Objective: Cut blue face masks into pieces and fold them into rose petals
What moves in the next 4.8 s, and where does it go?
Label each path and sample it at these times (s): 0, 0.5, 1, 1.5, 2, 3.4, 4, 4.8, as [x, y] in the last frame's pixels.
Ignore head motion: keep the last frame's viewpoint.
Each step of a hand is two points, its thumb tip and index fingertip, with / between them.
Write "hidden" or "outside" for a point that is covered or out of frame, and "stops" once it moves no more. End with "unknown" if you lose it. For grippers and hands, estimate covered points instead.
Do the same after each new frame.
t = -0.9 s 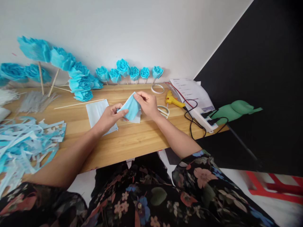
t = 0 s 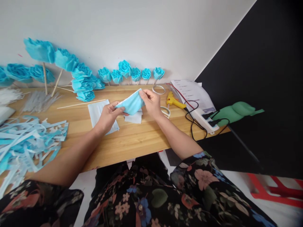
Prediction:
light blue face mask piece: [132, 103] [132, 104] [131, 109] [131, 108] [134, 105] [131, 116] [128, 117] [131, 101]
left hand: [127, 108]/[125, 109] [128, 109]/[127, 111] [133, 111]/[131, 104] [133, 112]/[130, 116] [134, 114]/[130, 117] [115, 94]/[120, 94] [131, 109]/[125, 117] [122, 101]/[119, 105]
right hand: [140, 90]/[139, 98] [139, 91]/[138, 97] [134, 95]/[134, 102] [136, 94]/[136, 100] [142, 88]/[141, 96] [136, 99]/[135, 105] [129, 102]/[130, 107] [141, 88]/[141, 97]

